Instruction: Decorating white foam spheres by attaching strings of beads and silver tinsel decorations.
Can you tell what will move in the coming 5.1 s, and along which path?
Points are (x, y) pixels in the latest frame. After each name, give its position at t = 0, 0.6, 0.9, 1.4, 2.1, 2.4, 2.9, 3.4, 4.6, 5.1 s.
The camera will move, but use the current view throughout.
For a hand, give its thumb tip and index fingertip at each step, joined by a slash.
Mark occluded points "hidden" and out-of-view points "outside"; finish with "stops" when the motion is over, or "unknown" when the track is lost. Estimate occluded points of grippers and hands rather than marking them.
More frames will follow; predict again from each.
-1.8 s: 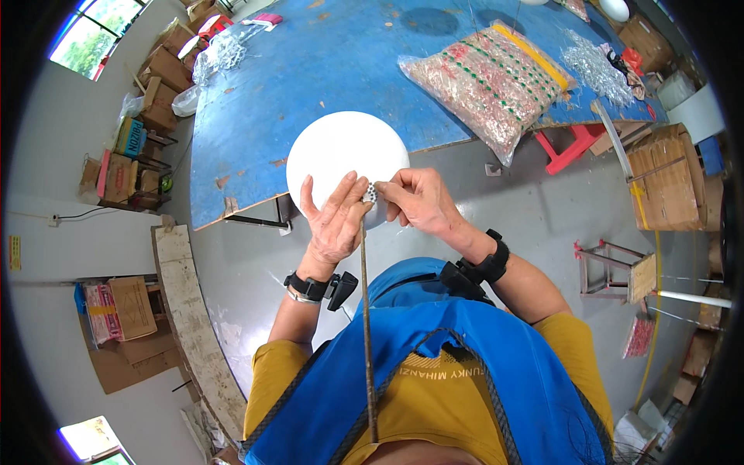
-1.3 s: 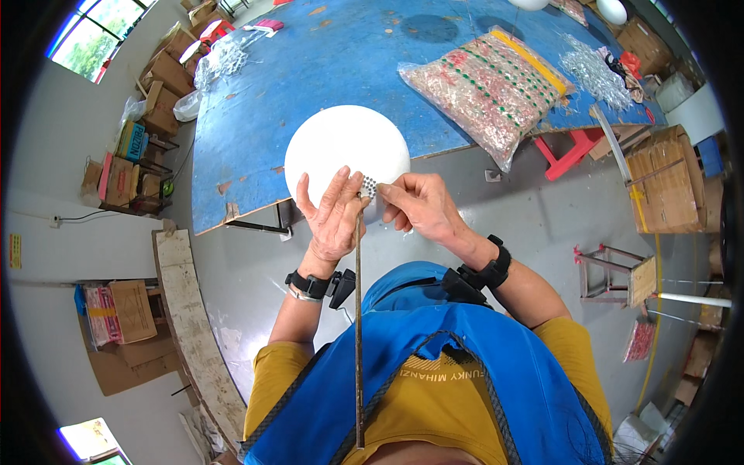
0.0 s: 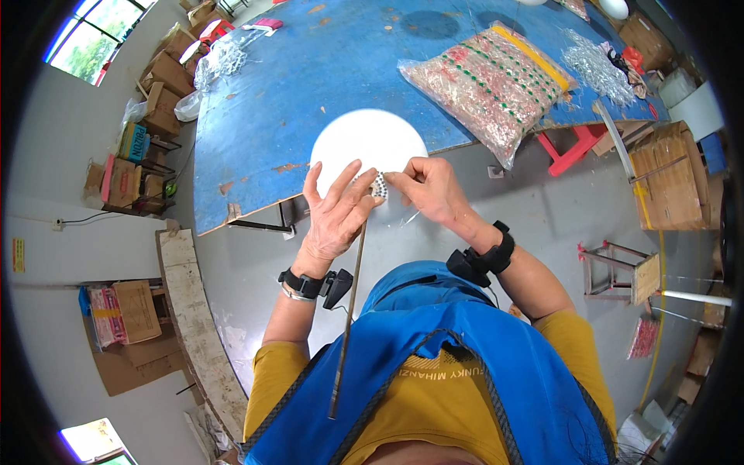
white foam sphere on a metal rod: (370, 166) (365, 189) (363, 187) (362, 184) (347, 169) (351, 162) (375, 176) (376, 190) (368, 190) (364, 182)
string of silver beads: (380, 187) (382, 200) (382, 197) (379, 199) (368, 186) (373, 172) (378, 193) (384, 203) (387, 201) (382, 194)
left hand: (368, 201)/(373, 200) (378, 211)/(373, 214) (382, 210)/(374, 212) (375, 209)/(374, 211) (363, 201)/(367, 202) (379, 205)/(392, 193) (367, 206)/(373, 206) (383, 215)/(376, 217) (390, 213)/(380, 214) (378, 203)/(376, 208)
right hand: (391, 172)/(402, 189) (393, 191)/(404, 204) (391, 190)/(400, 205) (387, 191)/(396, 209) (380, 187)/(387, 212) (395, 169)/(399, 195) (387, 181)/(400, 197) (394, 192)/(412, 201) (394, 195)/(404, 211) (394, 189)/(401, 208)

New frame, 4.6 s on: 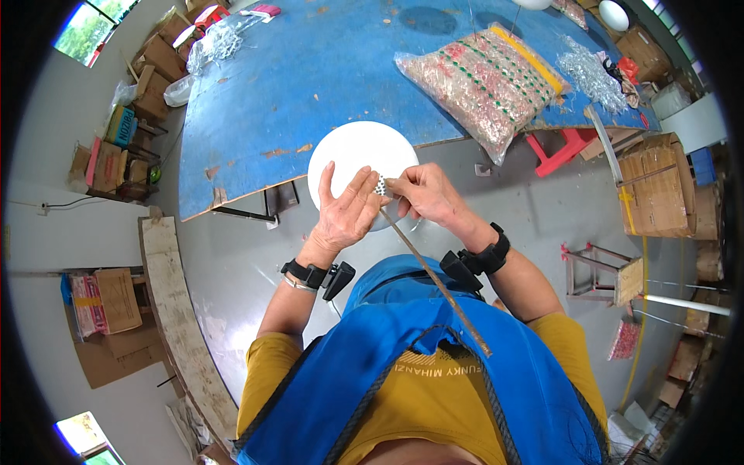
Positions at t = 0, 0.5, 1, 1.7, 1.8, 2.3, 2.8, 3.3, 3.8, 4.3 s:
white foam sphere on a metal rod: (363, 176) (360, 166) (355, 155) (369, 148) (367, 158) (366, 166) (370, 179) (363, 171) (356, 163) (349, 155)
string of silver beads: (381, 187) (377, 180) (371, 170) (379, 178) (378, 181) (376, 181) (383, 199) (380, 189) (378, 183) (376, 175)
left hand: (384, 200)/(374, 200) (373, 188)/(371, 194) (369, 179)/(367, 181) (363, 185)/(376, 185) (363, 191)/(373, 186) (370, 196)/(368, 193) (382, 210)/(370, 204) (384, 206)/(372, 204) (377, 196)/(368, 198) (375, 188)/(365, 192)
right hand: (389, 182)/(398, 199) (390, 175)/(395, 194) (381, 172)/(386, 198) (389, 166)/(399, 189) (386, 168)/(401, 189) (392, 174)/(403, 188) (389, 181)/(398, 193) (387, 180)/(398, 194) (392, 174)/(403, 191) (390, 165)/(397, 183)

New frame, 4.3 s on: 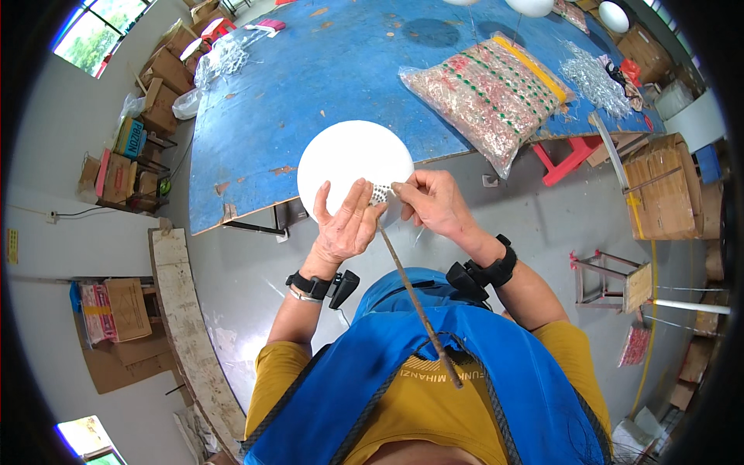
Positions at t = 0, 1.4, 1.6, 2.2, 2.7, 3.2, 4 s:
white foam sphere on a metal rod: (355, 176) (354, 181) (353, 183) (355, 192) (350, 183) (348, 177) (350, 173)
left hand: (380, 208)/(371, 211) (376, 214)/(370, 217) (375, 214)/(370, 218) (372, 219)/(375, 221) (365, 212)/(370, 215) (363, 205)/(367, 208) (364, 202)/(370, 204)

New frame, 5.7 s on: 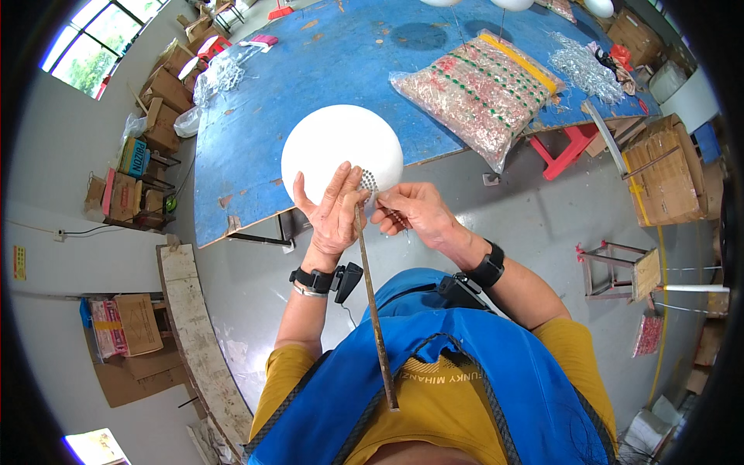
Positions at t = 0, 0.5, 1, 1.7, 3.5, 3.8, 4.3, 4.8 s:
white foam sphere on a metal rod: (342, 164) (344, 157) (346, 153) (349, 148) (616, 149) (662, 176) (696, 217) (710, 218)
string of silver beads: (372, 189) (373, 186) (375, 185) (372, 181) (618, 190) (652, 206) (685, 230) (699, 214)
left hand: (358, 192)/(359, 192) (362, 187)/(360, 189) (362, 183)/(364, 188) (360, 181)/(362, 185) (606, 199)/(622, 186) (631, 223)/(648, 220) (545, 187)/(546, 181) (547, 181)/(549, 173)
right hand: (382, 191)/(379, 205) (384, 190)/(377, 206) (385, 189)/(373, 205) (386, 185)/(376, 207) (613, 219)/(604, 236) (646, 235)/(639, 244) (677, 241)/(672, 244) (687, 207)/(684, 212)

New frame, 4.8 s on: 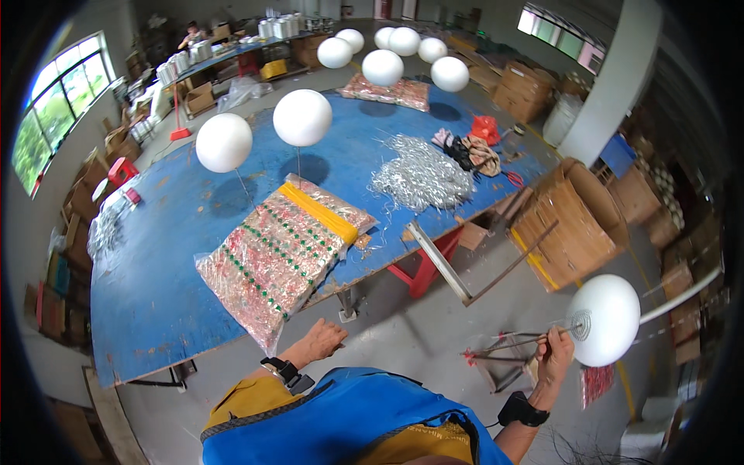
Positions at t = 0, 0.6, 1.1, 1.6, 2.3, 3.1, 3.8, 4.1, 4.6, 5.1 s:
white foam sphere on a metal rod: (603, 321) (617, 260) (621, 229) (621, 195) (589, 152) (607, 165) (589, 169) (577, 180) (565, 204) (563, 204)
string of silver beads: (580, 324) (596, 268) (604, 240) (604, 204) (578, 167) (593, 180) (575, 188) (564, 201) (550, 222) (549, 220)
left hand: (341, 346)/(342, 338) (394, 378)/(389, 367) (398, 345)/(391, 336) (396, 343)/(388, 337) (437, 356)/(427, 353) (441, 338)/(429, 337) (444, 335)/(433, 333) (438, 336)/(428, 332) (439, 335)/(428, 330) (441, 345)/(430, 343)
right hand: (555, 327)/(550, 333) (579, 276)/(575, 281) (586, 244)/(583, 248) (587, 209)/(584, 212) (568, 177)/(565, 179) (581, 188)/(579, 190) (565, 196)/(565, 202) (553, 209)/(553, 215) (562, 225)/(556, 238) (614, 198)/(610, 203)

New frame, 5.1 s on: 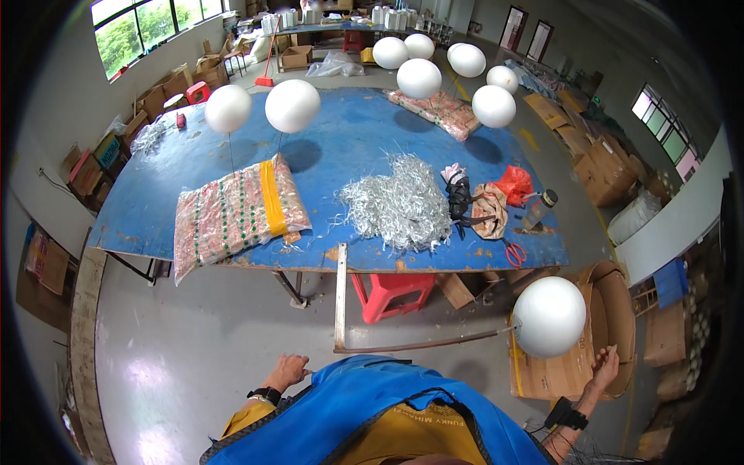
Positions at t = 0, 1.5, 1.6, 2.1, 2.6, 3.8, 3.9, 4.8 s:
white foam sphere on a metal rod: (548, 317) (541, 327) (542, 327) (540, 327) (525, 325) (533, 334) (535, 334) (519, 311)
string of silver beads: (517, 327) (508, 332) (508, 332) (506, 333) hidden (485, 344) (486, 344) hidden
left hand: (310, 373)/(305, 364) (316, 388)/(313, 381) (319, 389)/(316, 382) (344, 392)/(343, 385) (388, 404)/(386, 396) (372, 416)/(377, 405) (372, 417)/(376, 404) (378, 396)/(382, 383)
right hand: (615, 347)/(607, 349) (593, 319)/(579, 329) (592, 319)/(579, 329) (594, 317)/(583, 326) (583, 305)/(568, 317) (582, 324)/(569, 323) (581, 326)/(568, 322) (581, 342)/(564, 335)

